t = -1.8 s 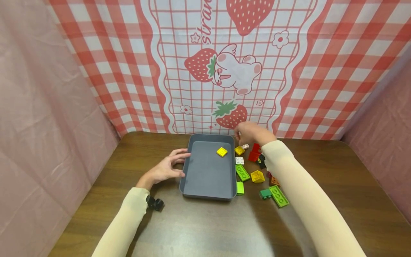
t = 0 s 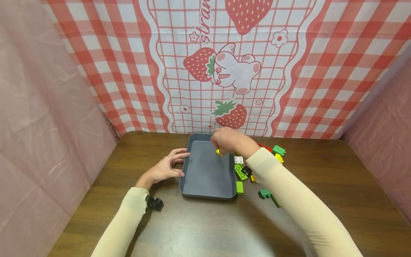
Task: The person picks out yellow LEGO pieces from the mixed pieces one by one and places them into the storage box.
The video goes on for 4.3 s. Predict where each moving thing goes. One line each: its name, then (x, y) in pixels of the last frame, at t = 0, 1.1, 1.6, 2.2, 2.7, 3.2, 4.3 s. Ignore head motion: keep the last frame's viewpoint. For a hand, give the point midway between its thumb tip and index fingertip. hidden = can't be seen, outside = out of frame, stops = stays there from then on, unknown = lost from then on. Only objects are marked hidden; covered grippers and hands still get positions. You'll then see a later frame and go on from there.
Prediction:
yellow square LEGO brick: hidden (216, 155) hidden hidden hidden hidden (222, 164)
right hand: (223, 151) (222, 160) (224, 165) (226, 167) (225, 168) (225, 169) (221, 170)

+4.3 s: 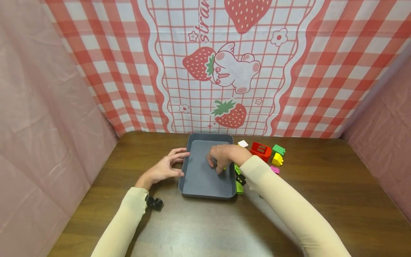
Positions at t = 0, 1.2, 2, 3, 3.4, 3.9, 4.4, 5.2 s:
right hand: (221, 170) (222, 164) (227, 171) (242, 175) (247, 176) (252, 175) (253, 175) (254, 168)

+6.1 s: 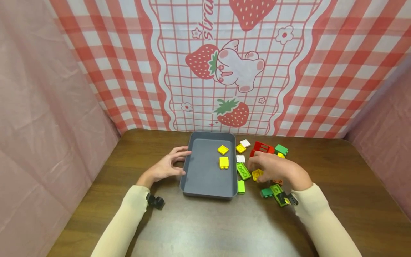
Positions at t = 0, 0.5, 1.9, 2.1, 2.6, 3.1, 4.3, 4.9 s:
yellow hollow wedge LEGO piece: (258, 175) (258, 175) (257, 175) (256, 175) (255, 173) (255, 167) (253, 158) (252, 153)
right hand: (255, 177) (256, 179) (259, 180) (258, 180) (258, 178) (256, 173) (252, 160) (251, 156)

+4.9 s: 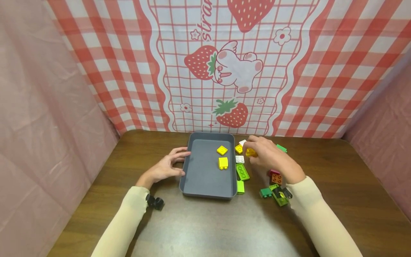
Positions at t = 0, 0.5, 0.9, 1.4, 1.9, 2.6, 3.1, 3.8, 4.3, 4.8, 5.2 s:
yellow hollow wedge LEGO piece: (251, 153) (249, 148) (245, 148) (238, 149) (231, 150) (220, 147) (214, 150) (211, 167) (211, 174) (212, 177) (212, 177)
right hand: (250, 156) (248, 151) (244, 152) (238, 154) (231, 155) (220, 153) (215, 156) (214, 171) (215, 178) (217, 182) (215, 183)

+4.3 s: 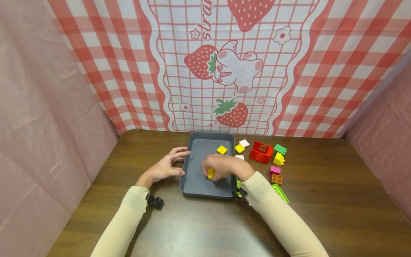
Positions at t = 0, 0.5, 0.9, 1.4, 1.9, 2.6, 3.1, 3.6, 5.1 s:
right hand: (215, 178) (217, 181) (215, 182) (214, 182) (211, 179) (210, 170) (212, 165) (223, 162) (262, 154)

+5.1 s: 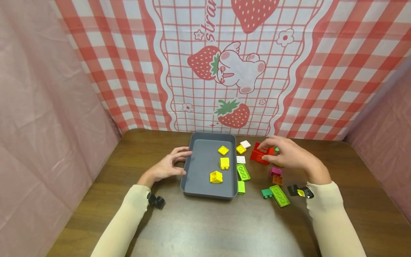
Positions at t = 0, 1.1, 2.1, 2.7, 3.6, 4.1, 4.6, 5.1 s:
yellow sloped LEGO brick: (280, 160) (280, 160) (280, 160) (279, 159) (279, 160) (279, 160) (282, 155) (281, 151)
right hand: (264, 155) (280, 157) (279, 160) (279, 162) (278, 164) (278, 164) (281, 160) (280, 155)

